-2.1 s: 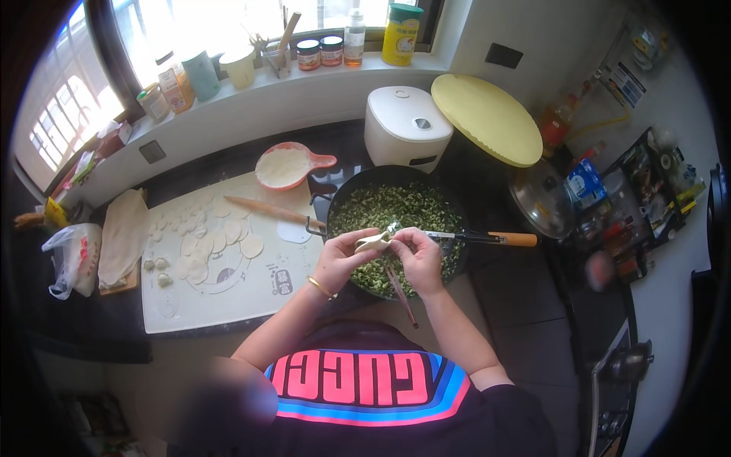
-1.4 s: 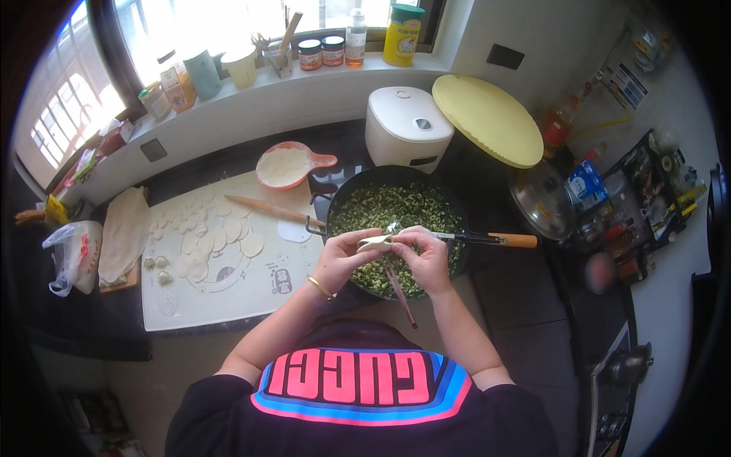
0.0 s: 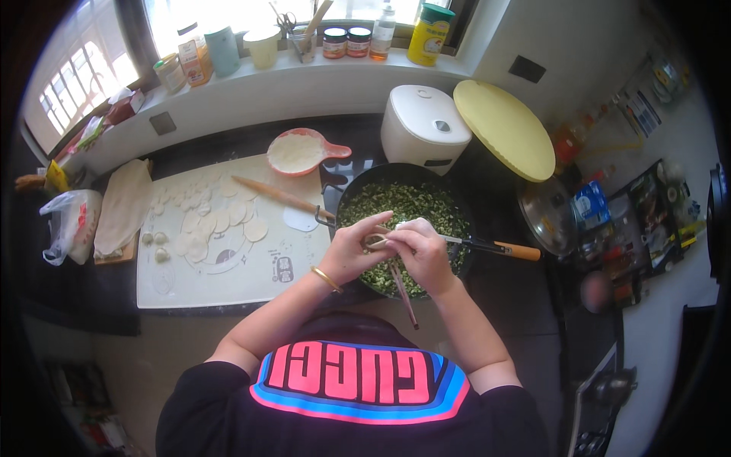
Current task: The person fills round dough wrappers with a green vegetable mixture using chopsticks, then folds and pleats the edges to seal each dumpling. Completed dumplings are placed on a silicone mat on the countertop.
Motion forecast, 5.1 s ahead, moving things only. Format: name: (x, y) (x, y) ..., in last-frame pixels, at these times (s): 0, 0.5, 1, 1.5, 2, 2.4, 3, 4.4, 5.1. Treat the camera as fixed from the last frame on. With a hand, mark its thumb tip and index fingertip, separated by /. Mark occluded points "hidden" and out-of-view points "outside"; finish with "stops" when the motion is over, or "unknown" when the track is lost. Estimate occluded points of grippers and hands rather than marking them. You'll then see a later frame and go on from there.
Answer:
pleated dumpling: (377, 241) (378, 231) (382, 231) (379, 231) (383, 235) (382, 233) (384, 238) (301, 231) (317, 236)
left hand: (392, 252)/(388, 215) (387, 244)/(391, 221) (386, 247)/(391, 223) (383, 245)/(390, 225) (384, 250)/(393, 226) (382, 248)/(389, 227) (380, 251)/(389, 228) (308, 239)/(294, 199) (317, 244)/(317, 209)
right hand: (392, 242)/(393, 234) (393, 232)/(393, 225) (392, 229)/(392, 224) (381, 246)/(385, 227) (393, 232)/(393, 223) (392, 232)/(391, 216) (389, 234)/(388, 227) (300, 224)/(301, 223) (320, 230)/(322, 227)

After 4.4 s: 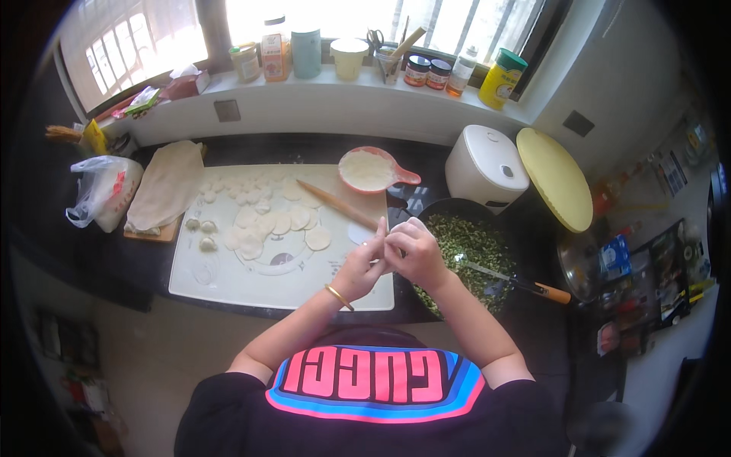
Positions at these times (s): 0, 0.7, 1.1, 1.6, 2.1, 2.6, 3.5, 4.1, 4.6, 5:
pleated dumpling: (385, 250) (401, 257) (421, 261) (444, 267) (447, 269) (433, 265) (339, 263) (236, 273) (214, 265) (196, 238)
left hand: (387, 259)/(380, 218) (398, 264)/(403, 232) (419, 269)/(424, 240) (439, 274)/(449, 251) (444, 276)/(452, 250) (430, 272)/(436, 247) (342, 272)/(341, 250) (241, 285)/(245, 274) (214, 273)/(215, 262) (196, 246)/(198, 234)
right hand: (388, 244)/(390, 243) (405, 253)/(407, 250) (426, 260)/(427, 255) (447, 264)/(451, 264) (451, 262)/(453, 259) (438, 261)/(440, 258) (342, 258)/(343, 255) (286, 293)/(277, 269) (265, 289)/(257, 262) unknown

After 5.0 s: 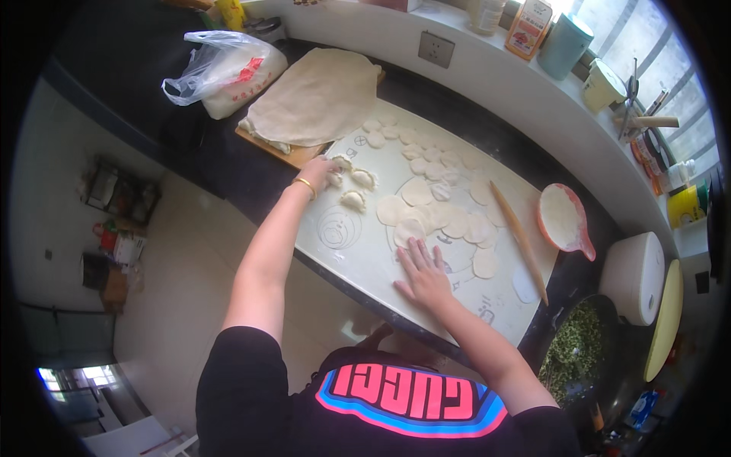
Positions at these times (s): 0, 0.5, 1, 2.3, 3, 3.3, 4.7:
round dough dumpling wrapper: (410, 232) (410, 232) (412, 235) (505, 311) (567, 363) (570, 370) (540, 346)
pair of brown chopsticks: (544, 415) (544, 415) (544, 415) (544, 415) (544, 415) (544, 415) (578, 395)
left hand: (327, 182)/(336, 171) (327, 179)/(332, 164) (411, 250)/(407, 233) (494, 296)/(494, 288) (569, 340)/(562, 342) (572, 350)/(569, 344) (533, 312)/(544, 323)

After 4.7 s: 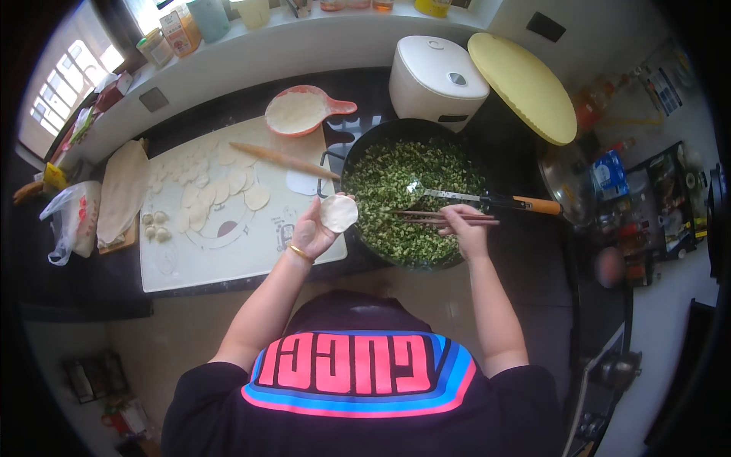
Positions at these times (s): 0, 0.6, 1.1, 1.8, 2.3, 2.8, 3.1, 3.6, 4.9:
round dough dumpling wrapper: (338, 213) (333, 215) (341, 211) (384, 188) (384, 191) (388, 196) (387, 197) (384, 195) (381, 202)
pair of brown chopsticks: (447, 217) (429, 224) (443, 218) (418, 239) (473, 192) (464, 196) (467, 187) (462, 188) (454, 193)
left hand: (315, 195)/(341, 193) (308, 200)/(336, 194) (314, 186)/(348, 191) (353, 162)/(391, 165) (351, 163)/(390, 170) (357, 167)/(397, 176) (356, 166)/(398, 176) (354, 166)/(392, 176) (359, 171)/(396, 183)
right hand: (447, 210)/(444, 210) (435, 213)/(430, 216) (455, 207)/(446, 210) (414, 254)/(420, 247) (489, 182)/(480, 186) (486, 181)/(476, 187) (490, 174)/(480, 182) (487, 175)/(477, 182) (474, 173)/(467, 184)

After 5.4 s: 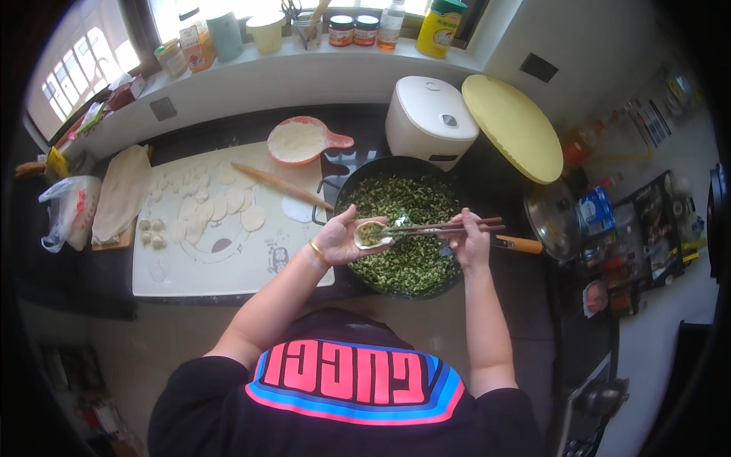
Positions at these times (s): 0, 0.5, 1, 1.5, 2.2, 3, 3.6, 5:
round dough dumpling wrapper: (371, 235) (369, 233) (374, 239) (380, 231) (391, 233) (401, 237) (402, 238) (400, 231)
pair of brown chopsticks: (445, 227) (409, 292) (416, 297) stops
left hand: (353, 205)/(386, 219) (353, 201)/(383, 215) (376, 223)/(393, 222) (390, 247)/(402, 221) (394, 245)/(402, 224) (399, 251)/(408, 225) (402, 253)/(409, 232) (409, 250)/(410, 205)
right hand: (467, 210)/(458, 219) (409, 284)/(406, 276) (385, 258)/(388, 254) (393, 233)/(397, 229) (401, 232)/(402, 229) (417, 247)/(420, 244) (418, 243)/(421, 238) (409, 237)/(411, 216)

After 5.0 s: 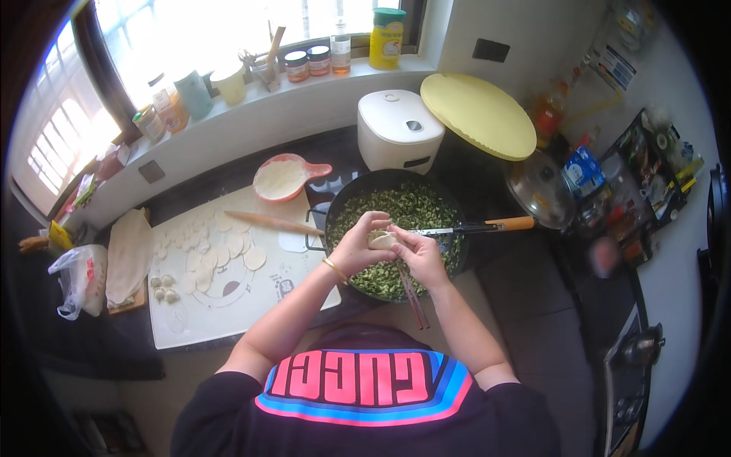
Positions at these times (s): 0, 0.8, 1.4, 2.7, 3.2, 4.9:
left hand: (394, 257)/(386, 215) (387, 248)/(390, 229) (385, 251)/(388, 232) (387, 253)/(377, 211) (386, 256)/(372, 209) (381, 257)/(376, 224)
right hand: (392, 245)/(390, 226) (392, 243)/(394, 232) (393, 239)/(392, 233) (390, 231)/(389, 228) (384, 234)/(386, 231) (379, 244)/(382, 241)

